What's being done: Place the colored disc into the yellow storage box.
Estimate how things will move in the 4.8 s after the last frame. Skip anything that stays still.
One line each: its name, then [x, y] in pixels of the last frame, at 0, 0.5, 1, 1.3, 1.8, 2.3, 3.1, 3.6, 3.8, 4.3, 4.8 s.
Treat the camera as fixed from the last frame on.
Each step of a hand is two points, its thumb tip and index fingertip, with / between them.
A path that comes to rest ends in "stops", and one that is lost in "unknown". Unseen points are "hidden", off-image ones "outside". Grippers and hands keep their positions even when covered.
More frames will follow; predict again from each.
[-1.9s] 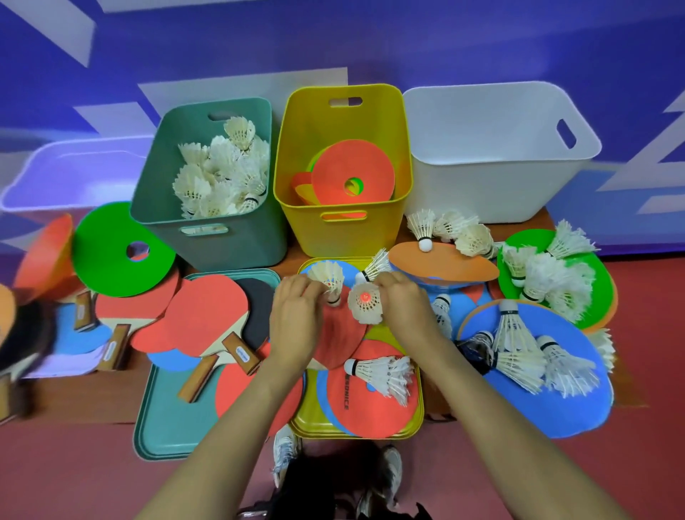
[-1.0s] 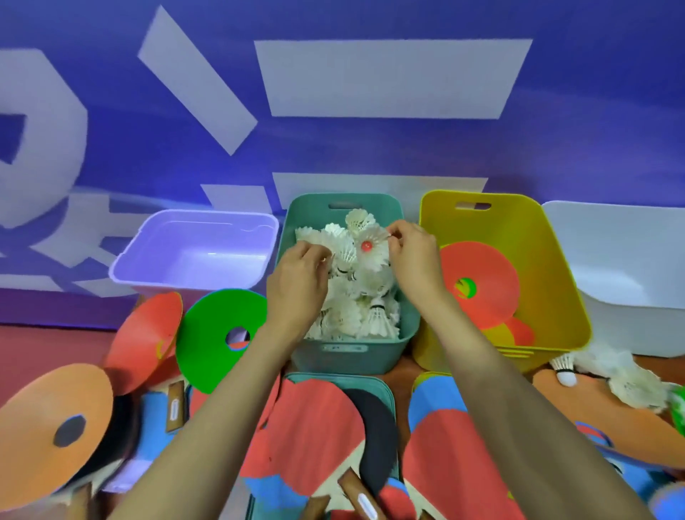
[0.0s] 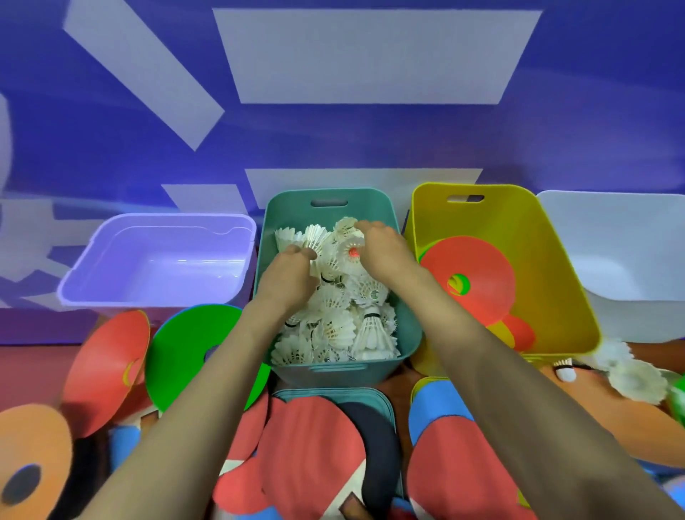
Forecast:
white shuttlecock with red label: outside outside outside outside [541, 491] [394, 345] [311, 296] [312, 330] [320, 315] hidden hidden
white feather shuttlecock: outside outside outside outside [581, 493] [503, 342] [373, 303] [368, 319] [370, 312] [332, 316] [336, 317]
left hand: [314, 276]/[313, 251] [580, 412]/[567, 378] outside outside outside/[580, 487] [441, 397]/[415, 372] [307, 323]/[301, 279] [307, 353]/[304, 329] [320, 324]/[320, 300] [304, 318]/[311, 313] [314, 323]/[330, 299]
right hand: [369, 246]/[359, 225] [599, 379]/[585, 338] outside/[598, 496] outside [635, 499]/[625, 495] [557, 335]/[557, 336] [399, 294]/[385, 293] [366, 328]/[373, 315] [386, 301]/[381, 303] [348, 308]/[345, 316] [347, 345]/[342, 326]

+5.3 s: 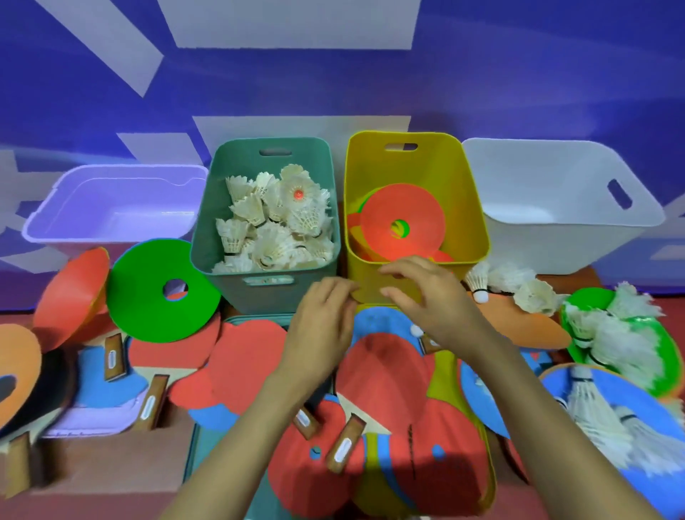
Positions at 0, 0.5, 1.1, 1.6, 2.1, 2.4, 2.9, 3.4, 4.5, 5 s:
orange disc cone: [521, 322] [521, 322] [506, 328] [462, 312] [463, 246] [451, 174] [396, 207] [403, 220] stops
blue disc cone: [505, 346] [505, 346] [475, 341] [444, 335] [414, 249] [409, 228] [412, 251] [405, 249] stops
white shuttlecock with black band: [527, 390] [527, 390] [527, 390] [527, 390] [527, 390] [527, 390] [527, 390] [527, 390] [483, 339] [385, 276]
white shuttlecock with blue label: hidden hidden hidden hidden [495, 337] [495, 337] [495, 337] [495, 337] [466, 315] [374, 245]
left hand: [351, 304]/[357, 288] [420, 392]/[424, 372] [470, 349]/[451, 318] [442, 329]/[433, 315] [400, 269]/[404, 259] [378, 232]/[370, 217] [382, 243]/[379, 222] [467, 257]/[472, 241] [465, 361]/[451, 331] [376, 284]/[360, 255]
right hand: [382, 290]/[378, 274] [456, 382]/[447, 352] [512, 365]/[513, 354] [521, 324]/[534, 293] [551, 255]/[544, 256] [504, 185]/[496, 182] [442, 196]/[446, 181] [495, 236]/[493, 214] [524, 329]/[516, 326] [416, 267]/[412, 259]

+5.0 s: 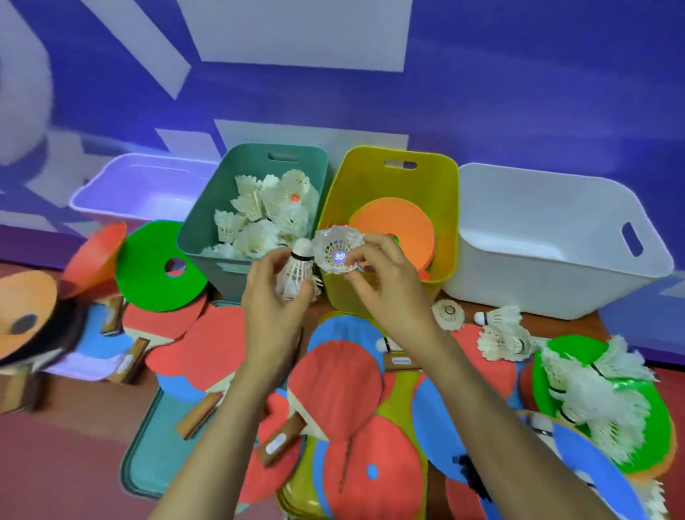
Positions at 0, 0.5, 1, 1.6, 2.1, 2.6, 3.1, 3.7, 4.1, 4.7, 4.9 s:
white shuttlecock with black band: [298, 269] [225, 198] [250, 221] [257, 234] [250, 229] [243, 233] stops
white shuttlecock with blue label: [338, 250] [290, 210] [302, 234] [294, 245] [302, 250] hidden hidden hidden hidden hidden [301, 250]
black feather shuttlecock: [471, 474] [471, 474] [471, 474] [471, 474] [471, 474] [471, 474] [480, 464] [474, 451] [450, 402] [277, 244] [231, 216]
white feather shuttlecock: hidden hidden hidden hidden hidden hidden [545, 460] [534, 451] [529, 398] [342, 232] [297, 198]
left hand: [309, 280]/[296, 251] [234, 210]/[215, 177] [256, 227]/[256, 214] [245, 230]/[245, 227] [253, 249]/[246, 217] [389, 313]/[387, 279] [496, 489]/[491, 434] [473, 443]/[480, 439] [444, 397]/[452, 395] [261, 241]/[263, 232] [212, 210]/[212, 196]
right hand: [349, 271]/[348, 263] [273, 205]/[275, 203] [284, 231]/[286, 229] [298, 238]/[284, 245] [296, 246]/[288, 226] [411, 312]/[411, 278] [525, 461]/[518, 422] [515, 471]/[520, 420] [514, 423]/[519, 375] [337, 259]/[341, 222] [290, 221]/[301, 190]

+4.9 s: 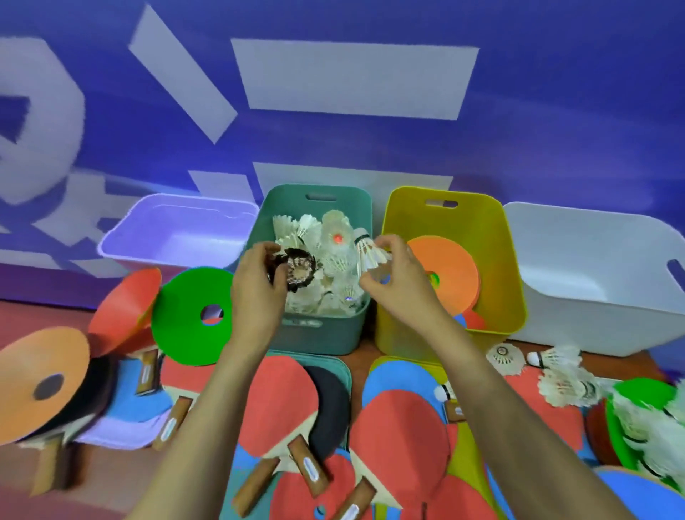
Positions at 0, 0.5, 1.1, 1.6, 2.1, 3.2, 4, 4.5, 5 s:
black feather shuttlecock: [294, 269] [277, 214] [295, 224] [286, 224] [278, 224] stops
white feather shuttlecock: [368, 251] [328, 210] [335, 217] [335, 215] [336, 212] hidden hidden hidden hidden
white feather shuttlecock: hidden hidden hidden hidden hidden outside [536, 440] [320, 306] [275, 256]
white shuttlecock with dark band: hidden hidden hidden hidden hidden outside outside [459, 364] [343, 277]
left hand: [279, 266]/[278, 251] [260, 213]/[269, 201] [286, 227]/[289, 207] [303, 233]/[306, 225] [333, 240]/[333, 220] outside [527, 468]/[518, 426] [342, 331]/[319, 297] [282, 274]/[262, 232]
right hand: [363, 275]/[371, 242] [320, 218]/[332, 201] [330, 215]/[345, 209] [340, 221]/[334, 224] [341, 221]/[348, 210] outside/[664, 501] [607, 484]/[598, 442] [386, 314]/[384, 277] [350, 276]/[342, 267]

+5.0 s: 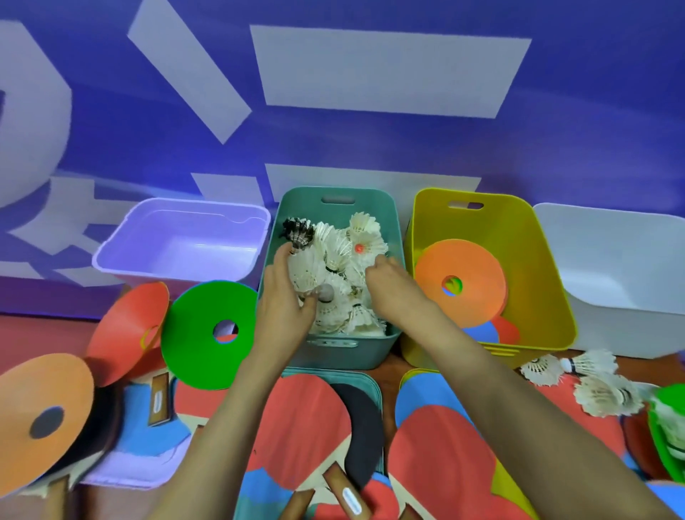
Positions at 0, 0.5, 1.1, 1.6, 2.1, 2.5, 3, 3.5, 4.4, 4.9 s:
white feather shuttlecock: [306, 272] [325, 286] [322, 312] [328, 310] [327, 301] hidden hidden hidden hidden hidden
white shuttlecock with dark band: [404, 302] [374, 290] hidden hidden hidden hidden hidden hidden hidden hidden
white feather shuttlecock: outside outside outside outside outside outside outside outside [665, 408] [460, 325]
white feather shuttlecock: hidden hidden hidden hidden hidden hidden hidden outside outside [509, 337]
left hand: [314, 291]/[290, 246] [329, 310]/[324, 262] [323, 323]/[321, 314] [336, 329]/[325, 311] [344, 310]/[326, 287] [363, 302]/[336, 280] [573, 392]/[555, 362] outside [655, 411]/[663, 391] [448, 335]/[451, 313]
right hand: [385, 290]/[373, 279] [362, 298]/[365, 274] [326, 295]/[314, 279] [337, 241]/[346, 229] [337, 268]/[331, 261] [362, 268]/[358, 253] [608, 380]/[588, 353] outside outside [522, 349]/[513, 340]

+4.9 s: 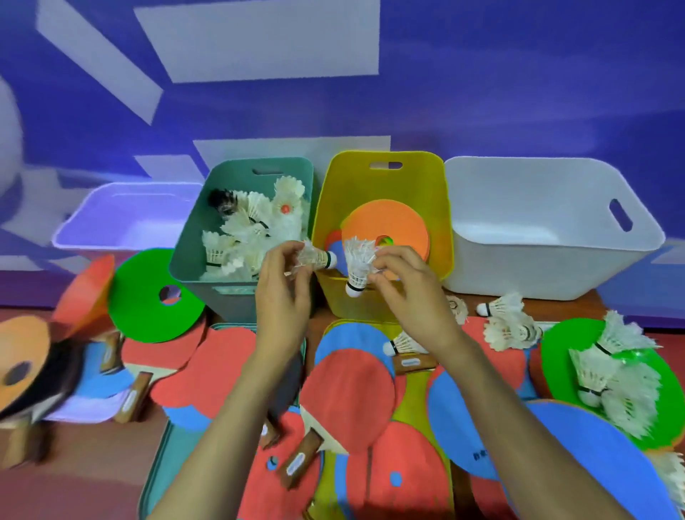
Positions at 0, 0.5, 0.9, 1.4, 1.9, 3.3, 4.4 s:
white feather shuttlecock: [315, 257] [207, 210] [224, 203] [216, 189] [225, 194] hidden hidden
white feather shuttlecock: [359, 265] [268, 206] [280, 193] [284, 194] [280, 201] hidden hidden
blue disc cone: [594, 463] [594, 463] [594, 463] [594, 463] [594, 463] [594, 463] [451, 357]
left hand: [302, 266]/[301, 245] [198, 220]/[201, 208] [212, 215]/[222, 204] [204, 207]/[218, 196] [225, 226]/[240, 218] [438, 423]/[441, 402] [391, 336]/[386, 345]
right hand: [374, 276]/[371, 270] [274, 207]/[276, 205] [289, 201]/[287, 207] [291, 206]/[287, 206] [288, 215]/[279, 218] [489, 416]/[488, 395] [510, 333]/[511, 316]

